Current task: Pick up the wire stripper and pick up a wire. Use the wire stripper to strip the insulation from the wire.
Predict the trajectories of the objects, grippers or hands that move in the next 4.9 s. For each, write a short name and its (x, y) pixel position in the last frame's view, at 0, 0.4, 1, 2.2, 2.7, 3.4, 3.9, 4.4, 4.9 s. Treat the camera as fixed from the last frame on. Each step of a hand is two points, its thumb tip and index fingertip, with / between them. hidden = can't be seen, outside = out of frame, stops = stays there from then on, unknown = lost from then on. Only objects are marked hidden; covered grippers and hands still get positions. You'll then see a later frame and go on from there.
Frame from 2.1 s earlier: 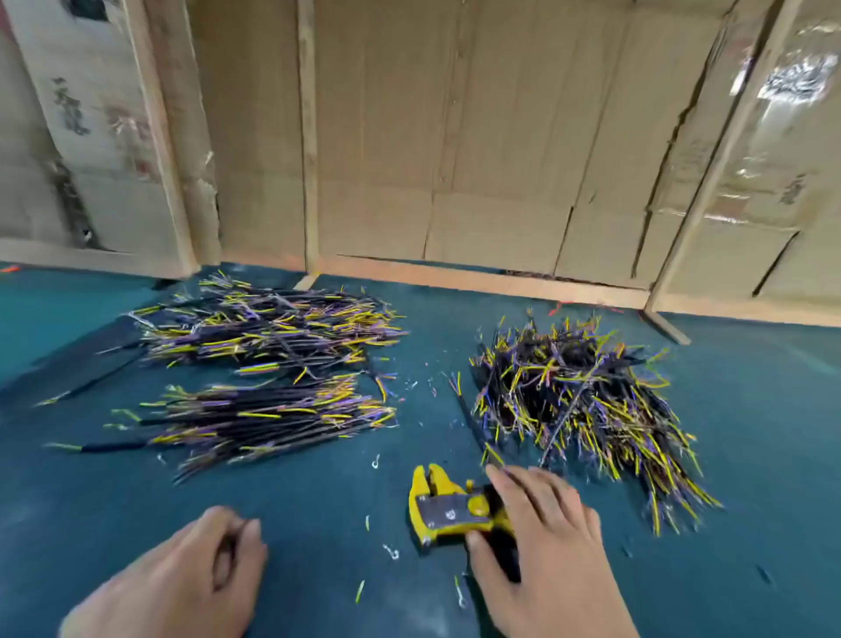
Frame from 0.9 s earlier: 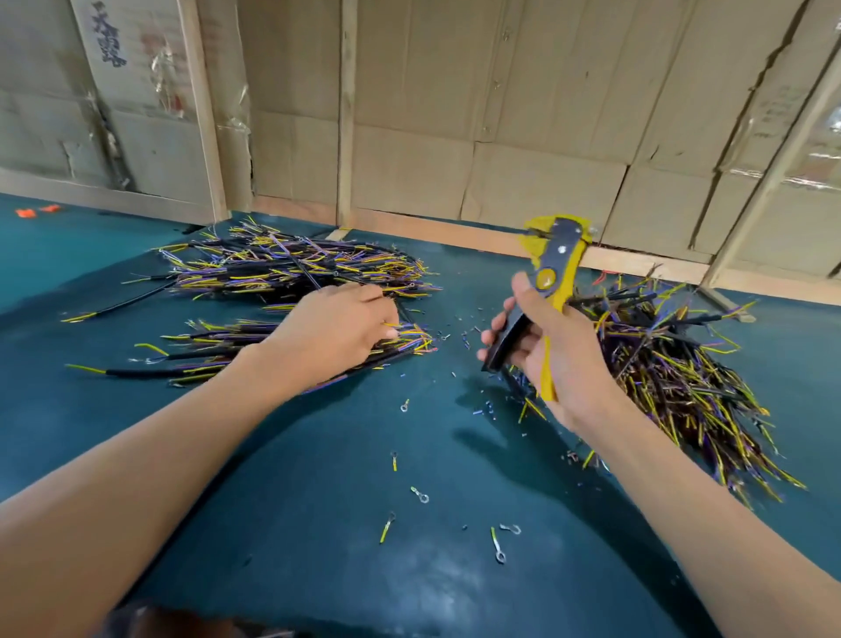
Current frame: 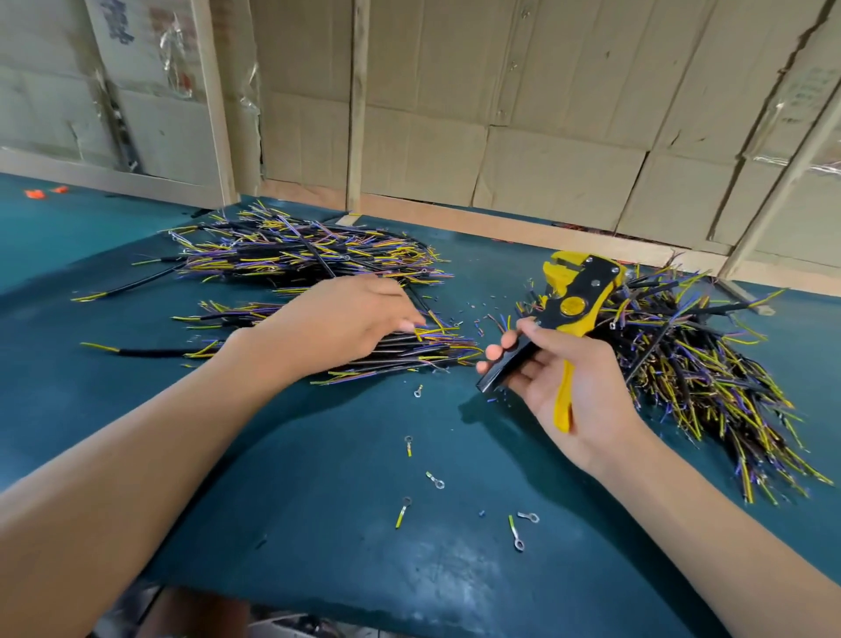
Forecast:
yellow and black wire stripper: (565, 318) (567, 311) (589, 306) (522, 328) (512, 338) (527, 326) (537, 327) (547, 322) (582, 308)
black cable with colored cores: hidden (410, 291) (354, 336) (454, 316) (458, 322) (398, 278) (422, 304) (419, 302) (438, 321)
left hand: (410, 321)/(423, 318) (432, 295)/(444, 275) (389, 375)/(387, 347) (442, 261)/(444, 229) (460, 281)/(466, 261) (434, 257)/(444, 245) (458, 278)/(467, 267) (465, 280)/(467, 262) (471, 307)/(485, 302)
right hand: (517, 325)/(514, 329) (519, 320)/(515, 321) (541, 313)/(531, 312) (462, 381)/(467, 355) (457, 393)/(461, 360) (479, 329)/(466, 347) (484, 340)/(481, 343) (501, 321)/(486, 334) (512, 310)/(517, 313)

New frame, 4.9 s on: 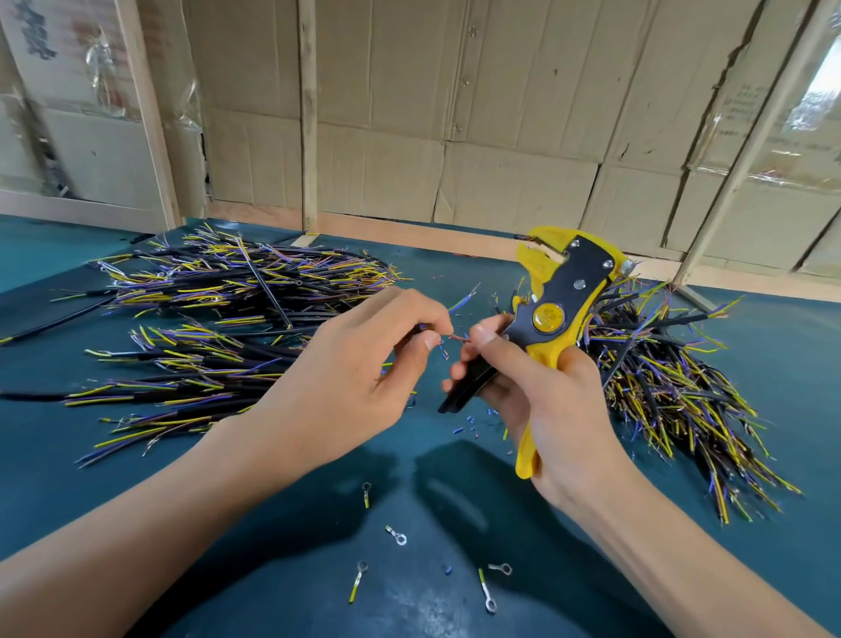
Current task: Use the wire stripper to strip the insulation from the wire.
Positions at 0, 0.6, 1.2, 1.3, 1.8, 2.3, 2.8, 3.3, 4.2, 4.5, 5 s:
yellow and black wire stripper: (543, 332) (505, 351) (490, 365) (489, 366) (494, 369) (505, 362) (510, 353) (493, 363) (491, 371) (505, 364) (483, 373)
black cable with colored cores: (392, 353) (355, 299) (346, 301) (350, 302) (355, 312) (360, 323) (346, 292) (345, 292) (351, 298) stops
left hand: (427, 335)/(441, 330) (385, 270)/(393, 265) (387, 271)/(403, 263) (392, 273)/(407, 265) (395, 279)/(411, 269) (396, 289)/(414, 269) (386, 274)/(397, 259) (383, 272)/(392, 272) (388, 279)/(391, 273) (398, 285)/(397, 276) (394, 285)/(399, 276)
right hand: (471, 337)/(476, 339) (443, 369)/(447, 366) (435, 399)/(421, 391) (436, 402)/(418, 396) (438, 401)/(440, 420) (452, 394)/(480, 420) (450, 378)/(448, 389) (438, 396)/(427, 404) (438, 405)/(441, 423) (456, 396)/(472, 425) (434, 409)/(418, 423)

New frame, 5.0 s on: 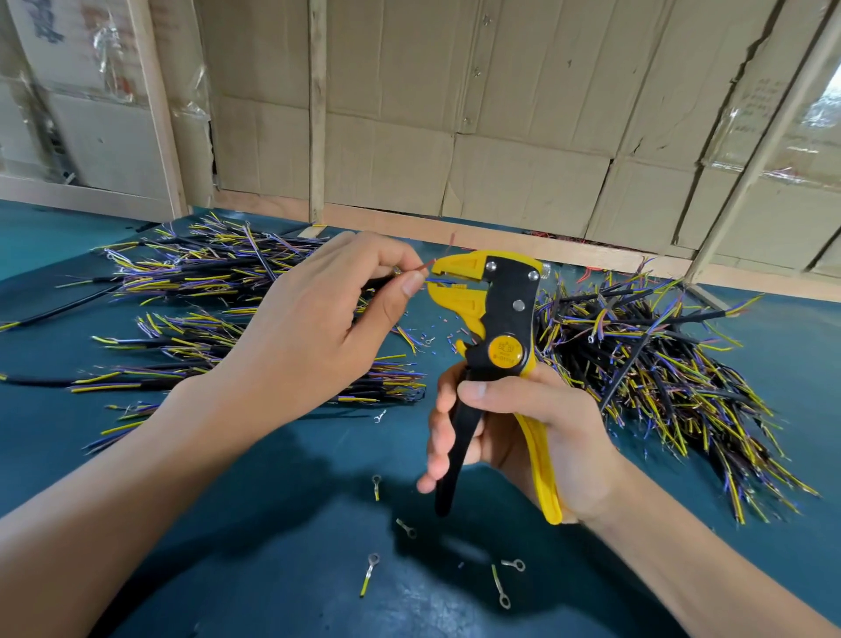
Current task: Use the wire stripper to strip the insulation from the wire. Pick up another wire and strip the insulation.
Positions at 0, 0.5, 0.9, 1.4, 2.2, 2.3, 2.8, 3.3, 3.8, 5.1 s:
yellow and black wire stripper: (502, 364) (509, 364) (523, 352) (522, 367) (574, 346) (571, 346) (565, 333) (587, 321) (568, 331) (530, 351)
black cable with colored cores: (368, 288) (367, 288) (375, 295) (551, 251) hidden hidden hidden hidden hidden hidden
black cable with colored cores: hidden hidden hidden hidden hidden hidden (416, 314) (441, 392) (429, 371) (380, 296)
left hand: (412, 274)/(417, 264) (411, 272)/(415, 270) (418, 279)/(428, 271) (590, 261)/(602, 232) (310, 389)/(322, 360) (307, 376)/(318, 355) (417, 313)/(441, 305) (473, 372)/(502, 384) (473, 329)/(487, 346) (428, 277)/(427, 277)
right hand: (452, 400)/(435, 414) (464, 403)/(452, 421) (480, 387)/(466, 404) (485, 344)/(469, 364) (516, 333)/(510, 335) (509, 337)/(511, 340) (502, 338)/(503, 334) (524, 324)/(527, 329) (500, 336)/(504, 341) (472, 375)/(451, 384)

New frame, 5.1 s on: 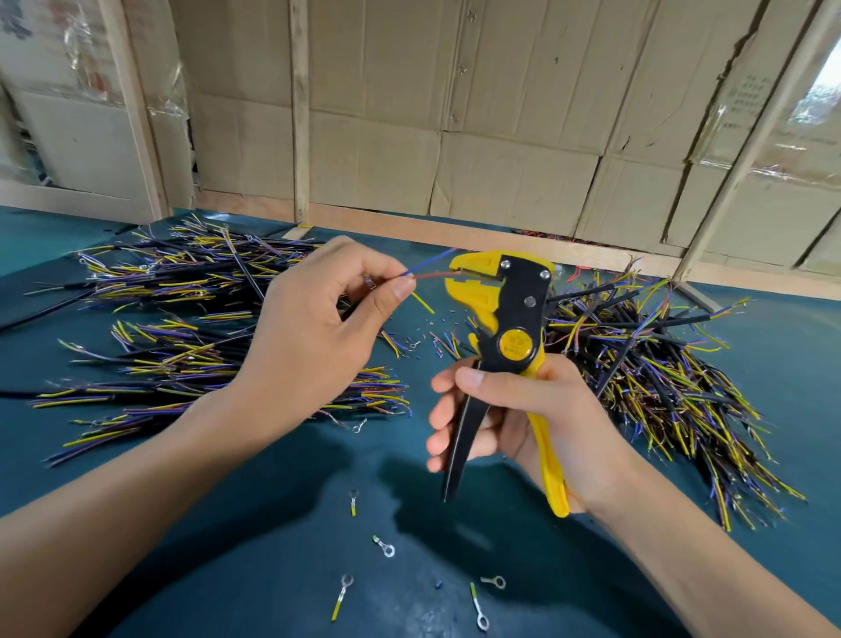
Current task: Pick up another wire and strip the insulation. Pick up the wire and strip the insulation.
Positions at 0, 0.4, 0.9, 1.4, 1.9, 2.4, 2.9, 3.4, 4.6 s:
yellow and black wire stripper: (510, 359) (510, 362) (526, 361) (505, 366) (509, 370) (497, 373) (516, 372) (514, 368) (560, 335)
black cable with colored cores: (355, 303) (348, 305) (362, 313) (348, 312) (353, 314) (473, 212) hidden hidden hidden
black cable with colored cores: hidden hidden hidden hidden hidden hidden hidden (321, 350) (423, 359)
left hand: (405, 282)/(404, 282) (402, 283)/(403, 281) (412, 288)/(414, 287) (381, 280)/(406, 261) (391, 283)/(412, 266) (519, 225)/(529, 221) (305, 400)/(318, 368) (344, 363)/(341, 351) (441, 354)/(465, 325)
right hand: (450, 386)/(428, 394) (451, 392)/(435, 405) (479, 409)/(488, 419) (457, 397)/(433, 407) (470, 410)/(467, 424) (450, 370)/(438, 386) (477, 355)/(466, 367) (479, 350)/(465, 365) (499, 332)/(494, 332)

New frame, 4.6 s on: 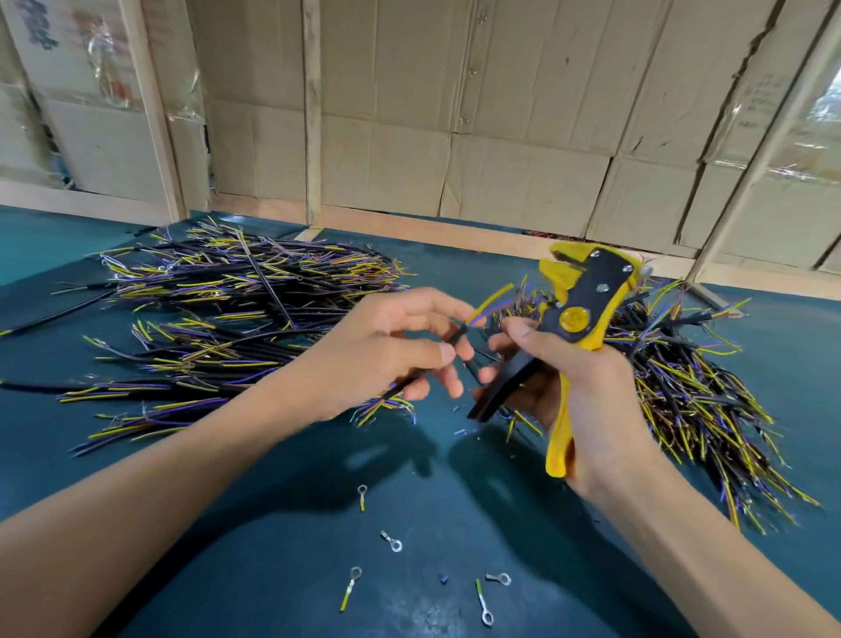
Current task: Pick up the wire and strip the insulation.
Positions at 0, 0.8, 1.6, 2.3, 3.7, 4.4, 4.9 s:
yellow and black wire stripper: (566, 337) (592, 331) (577, 339) (529, 359) (578, 337) (545, 349) (527, 364)
black cable with colored cores: (431, 359) (421, 357) (416, 355) (389, 336) (410, 346) (401, 332) (387, 309)
left hand: (448, 354)/(472, 327) (460, 319)/(468, 331) (460, 315)/(463, 333) (437, 266)/(439, 297) (466, 308)/(451, 325) (447, 276)/(454, 298) (421, 248)/(435, 264)
right hand: (505, 334)/(501, 333) (513, 342)/(525, 322) (503, 343)/(515, 336) (472, 386)/(454, 382) (505, 326)/(496, 330) (487, 350)/(471, 365) (469, 379)/(446, 391)

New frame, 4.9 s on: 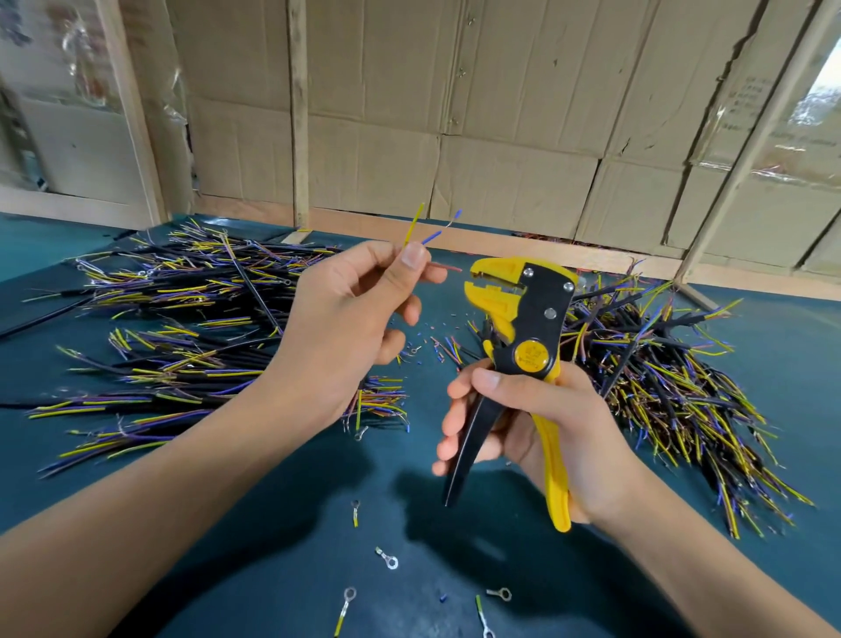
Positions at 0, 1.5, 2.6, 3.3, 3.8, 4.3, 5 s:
yellow and black wire stripper: (526, 371) (525, 374) (529, 374) (539, 368) (504, 384) (545, 368) (559, 351)
black cable with colored cores: (380, 316) (369, 299) (376, 310) (383, 316) (520, 229) hidden hidden
black cable with colored cores: hidden hidden hidden hidden hidden (320, 381) (415, 289)
left hand: (415, 252)/(429, 269) (426, 275)/(425, 281) (439, 289)/(439, 291) (442, 297)/(447, 299) (560, 246)/(570, 232) (351, 383)/(343, 387) (437, 288)/(439, 277)
right hand: (466, 387)/(443, 400) (476, 391)/(452, 410) (486, 394)/(467, 423) (511, 395)/(503, 423) (479, 364)/(451, 396) (531, 337)/(503, 360) (497, 349)/(483, 345)

